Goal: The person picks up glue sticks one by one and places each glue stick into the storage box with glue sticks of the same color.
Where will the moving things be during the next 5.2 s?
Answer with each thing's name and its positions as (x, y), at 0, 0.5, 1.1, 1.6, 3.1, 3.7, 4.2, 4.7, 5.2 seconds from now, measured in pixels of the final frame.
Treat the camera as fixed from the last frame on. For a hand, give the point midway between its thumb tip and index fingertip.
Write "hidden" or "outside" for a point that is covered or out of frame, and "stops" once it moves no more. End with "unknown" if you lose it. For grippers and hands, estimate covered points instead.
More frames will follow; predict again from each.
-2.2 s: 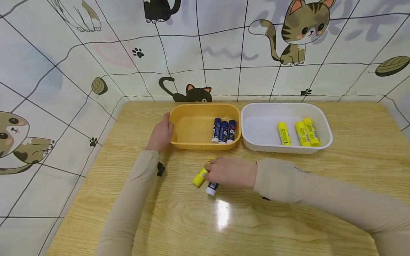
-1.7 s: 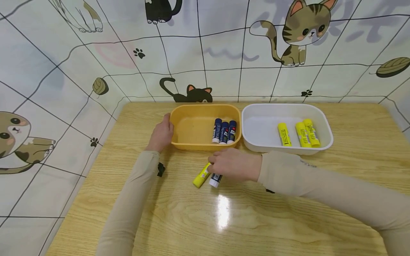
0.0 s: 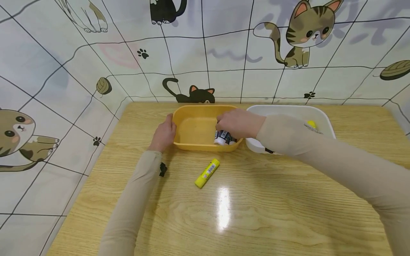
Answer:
dark blue glue stick: (224, 134) (218, 134) (212, 136) (211, 139) (212, 134) stops
yellow glue stick: (208, 174) (208, 174) (208, 174) (208, 174) (208, 174) (206, 179) (206, 181) (207, 183) (213, 181)
right hand: (228, 132) (222, 131) (216, 136) (214, 138) (206, 175) (206, 177) (205, 178) (207, 179) (214, 177)

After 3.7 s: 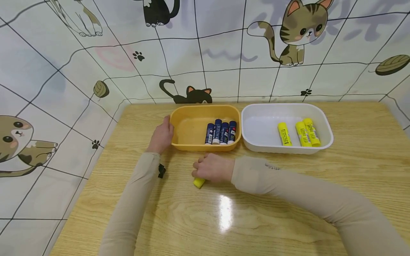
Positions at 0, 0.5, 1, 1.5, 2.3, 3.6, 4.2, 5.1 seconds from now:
yellow glue stick: (202, 179) (202, 181) (204, 183) (209, 181) (227, 174) (241, 151) (250, 141) (270, 122)
right hand: (204, 177) (203, 178) (205, 179) (211, 177) (230, 169) (246, 152) (258, 143) (277, 126)

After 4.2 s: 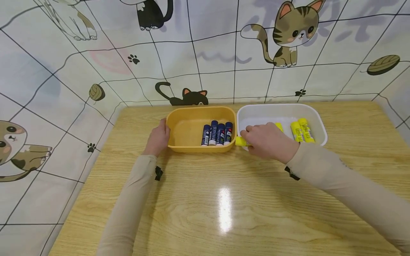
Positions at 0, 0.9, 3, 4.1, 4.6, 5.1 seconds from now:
yellow glue stick: (245, 142) (264, 123) (290, 137) (288, 136) hidden hidden
right hand: (253, 144) (272, 126) (290, 135) unknown

